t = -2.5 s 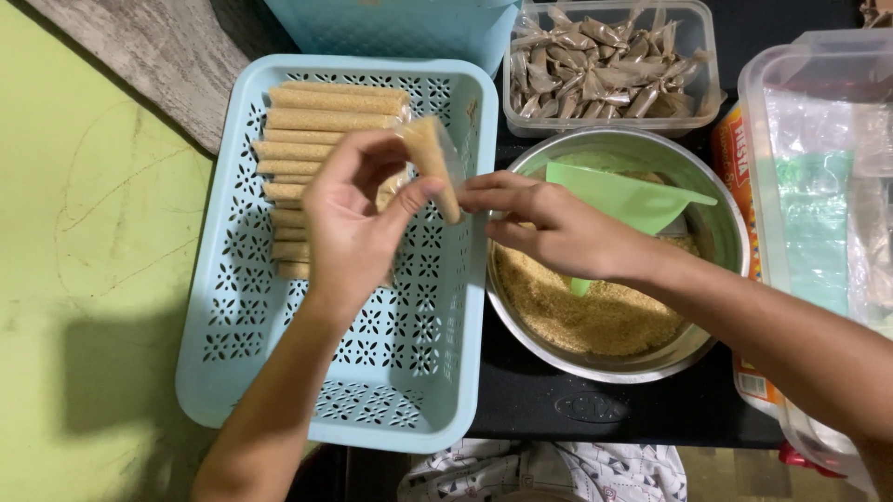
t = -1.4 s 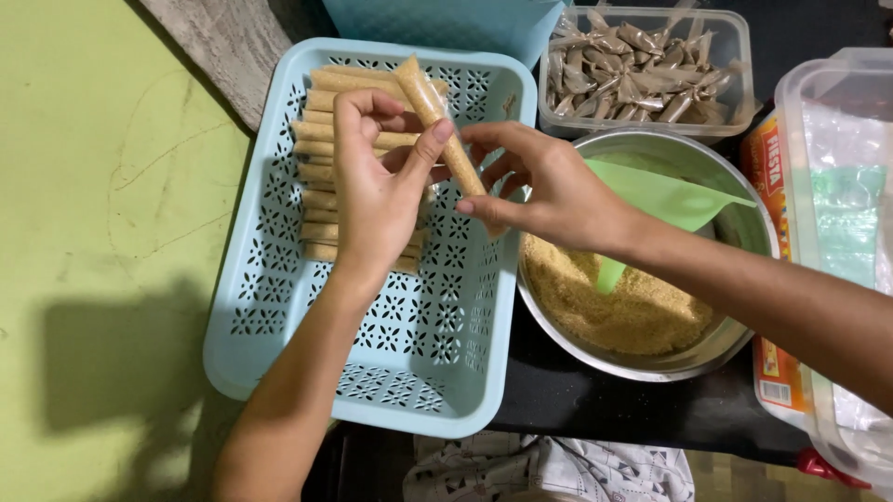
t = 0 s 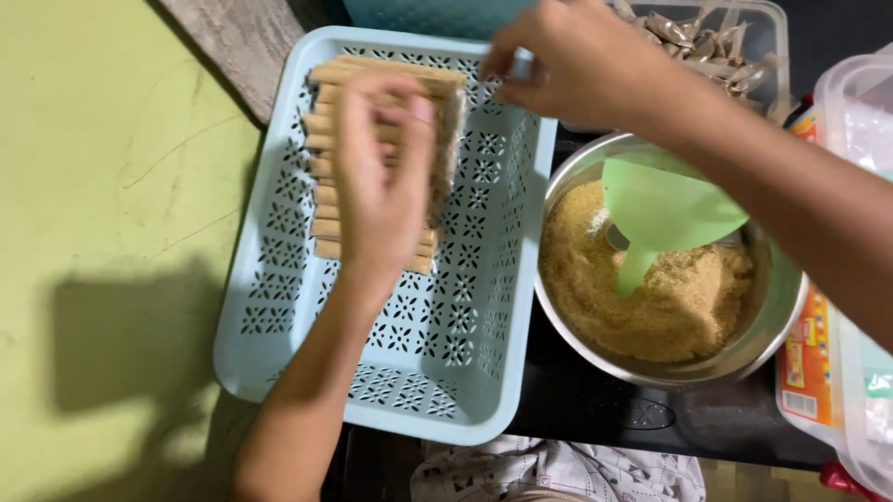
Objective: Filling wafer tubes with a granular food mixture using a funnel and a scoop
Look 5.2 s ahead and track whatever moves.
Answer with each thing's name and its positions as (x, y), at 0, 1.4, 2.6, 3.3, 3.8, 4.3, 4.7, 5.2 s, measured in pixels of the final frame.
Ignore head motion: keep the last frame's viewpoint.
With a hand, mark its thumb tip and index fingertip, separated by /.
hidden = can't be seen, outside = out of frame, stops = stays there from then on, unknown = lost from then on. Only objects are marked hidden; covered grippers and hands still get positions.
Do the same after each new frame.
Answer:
clear plastic sleeve: hidden hidden hidden hidden (629, 219) (602, 193) (583, 203) (544, 222)
left hand: (422, 107)/(416, 88) (574, 268)/(584, 254) (575, 269)/(586, 259) (583, 272)/(586, 268) (611, 255)/(640, 263) (591, 247)/(598, 255) (547, 232)/(553, 244) (476, 236)/(477, 247)
right hand: (506, 91)/(483, 79) (847, 148)/(868, 134) (855, 137)/(864, 122) unknown

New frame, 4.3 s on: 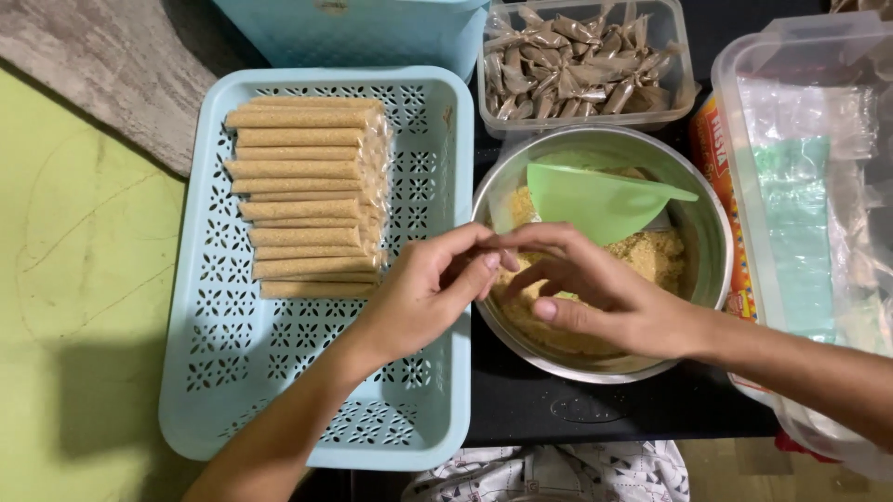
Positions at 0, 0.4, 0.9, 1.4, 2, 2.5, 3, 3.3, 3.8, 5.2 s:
clear plastic sleeve: (500, 209) (492, 218) (471, 236) (469, 243) (501, 261) (499, 251) (482, 234) (510, 241) (524, 260) (465, 264)
left hand: (498, 264)/(509, 270) (460, 252)/(469, 263) (403, 260)/(408, 270) (407, 250)/(405, 260) (476, 267)/(468, 270) (466, 253)/(453, 259) (430, 225)/(410, 255) (435, 237)/(428, 234) (493, 285)/(503, 270) (506, 275)/(518, 223)
right hand: (537, 306)/(503, 239) (598, 231)/(567, 150) (628, 147)/(627, 125) (536, 278)/(504, 224) (517, 312)/(481, 233) (540, 277)/(506, 221) (564, 225)/(554, 218) (550, 231)/(562, 237) (534, 275)/(514, 264) (543, 263)/(548, 236)

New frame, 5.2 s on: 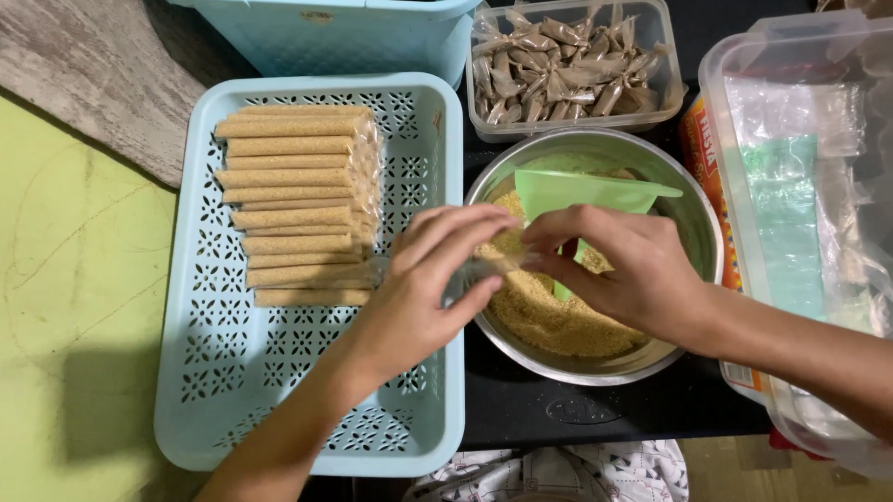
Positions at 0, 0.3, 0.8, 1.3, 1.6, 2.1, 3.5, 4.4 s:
clear plastic sleeve: (453, 269) (495, 264) (490, 265) (492, 261) (494, 261) (492, 260) (484, 256) (481, 254)
green plastic funnel: (579, 195) (579, 195) (579, 195) (579, 195) (579, 195) (579, 195) (624, 164) (603, 172)
left hand: (494, 279)/(505, 227) (474, 261)/(477, 246) (473, 264)/(486, 250) (471, 264)/(482, 248) (476, 268)/(489, 248) (485, 269)/(479, 257) (484, 270)/(483, 248) (478, 270)/(478, 248)
right hand: (531, 266)/(534, 239) (520, 287)/(526, 246) (516, 275)/(514, 264) (515, 271)/(512, 257) (518, 269)/(515, 258) (616, 215)/(608, 151) (683, 213)/(686, 196) (678, 175)/(636, 177)

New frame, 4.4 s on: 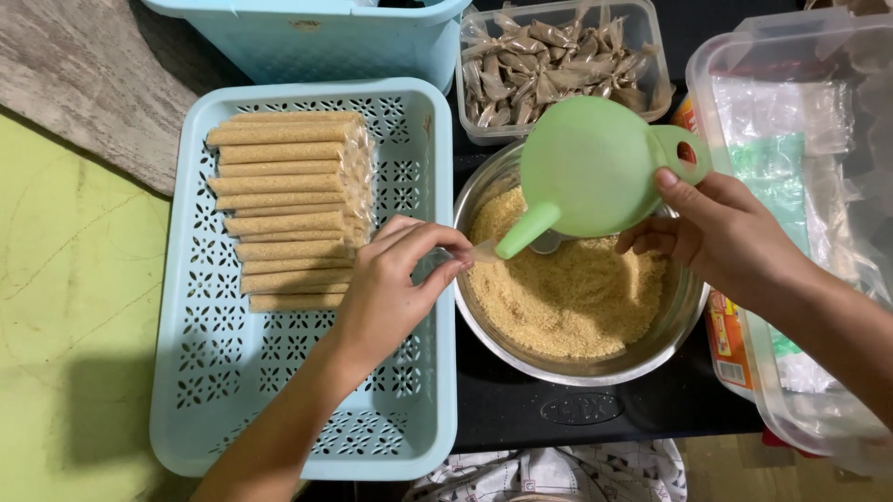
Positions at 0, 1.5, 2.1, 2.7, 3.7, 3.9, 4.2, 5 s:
clear plastic sleeve: (472, 254) (473, 262) (465, 260) (442, 257) hidden hidden hidden hidden
green plastic funnel: (586, 170) (601, 167) (585, 165) (565, 182) (450, 269) (448, 253) stops
small metal measuring scoop: (551, 241) (551, 241) (551, 241) (551, 241) (550, 234) (562, 231) (553, 230) (577, 281)
left hand: (469, 270)/(468, 248) (477, 280)/(475, 255) (486, 280)/(477, 249) (465, 271)/(466, 237) (413, 289)/(406, 261) (407, 282)/(402, 276) (398, 292)/(396, 270) (398, 271)/(405, 267)
right hand: (666, 171)/(625, 174) (676, 222)/(680, 202) (659, 230)/(660, 203) (626, 250)/(618, 241) (580, 227)/(557, 211) (603, 228)/(591, 204) (591, 227)/(592, 205) (652, 252)/(586, 261)

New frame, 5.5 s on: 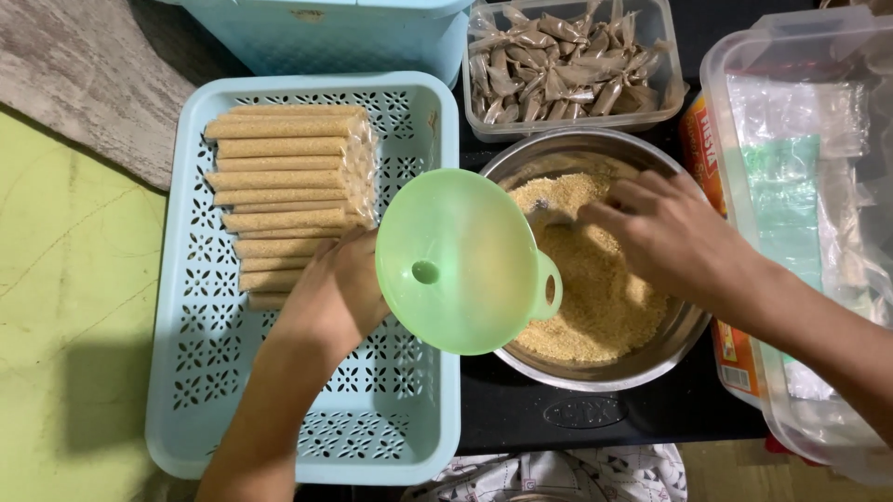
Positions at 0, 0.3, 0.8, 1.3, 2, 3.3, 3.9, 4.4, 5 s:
small metal measuring scoop: (561, 223) (580, 244) (618, 236) (527, 234) (577, 194) (593, 251) (611, 238) (443, 266) (589, 200)
left hand: (415, 278)/(419, 263) (413, 273)/(416, 279) (410, 279)/(408, 293) (412, 275)/(405, 295) (411, 280)/(409, 293) (411, 278)/(408, 298) (412, 281)/(411, 298) (432, 275)/(422, 294) (396, 276)/(401, 294)
right hand: (618, 230)/(582, 210) (592, 259)/(572, 240) (637, 234)/(620, 218) (565, 209)/(547, 198) (639, 183)/(593, 168) (605, 248)/(589, 234) (640, 224)/(614, 216) (494, 227)/(488, 222) (620, 196)/(603, 177)

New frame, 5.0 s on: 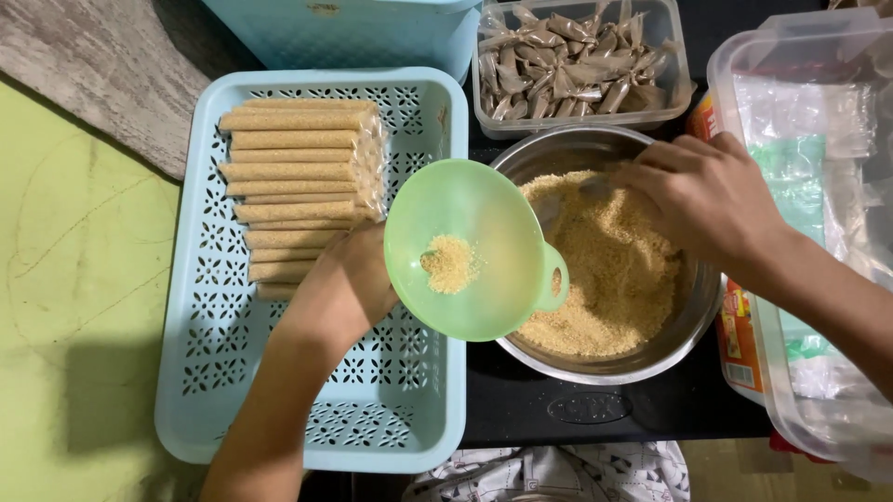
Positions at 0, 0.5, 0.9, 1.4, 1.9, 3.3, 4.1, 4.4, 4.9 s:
green plastic funnel: (465, 251) (465, 251) (465, 251) (464, 250) (466, 250) (467, 249) (468, 247) (465, 183) (378, 100)
small metal measuring scoop: (600, 187) (571, 245) (578, 261) (617, 233) (466, 224) (598, 211) (585, 236) (616, 234) (583, 225)
left hand: (406, 264)/(410, 283) (411, 260)/(408, 286) (411, 264)/(407, 286) (408, 266)/(414, 281) (425, 260)/(422, 276) (402, 267)/(407, 281) (397, 267)/(404, 287) (429, 257)/(432, 233) (444, 223)/(439, 213)
right hand: (628, 191)/(611, 172) (588, 262)/(575, 247) (587, 268)/(577, 255) (641, 239)/(623, 222) (509, 216)/(492, 204) (625, 215)/(603, 199) (615, 244)/(596, 244) (593, 247)/(551, 205) (484, 295)/(453, 273)

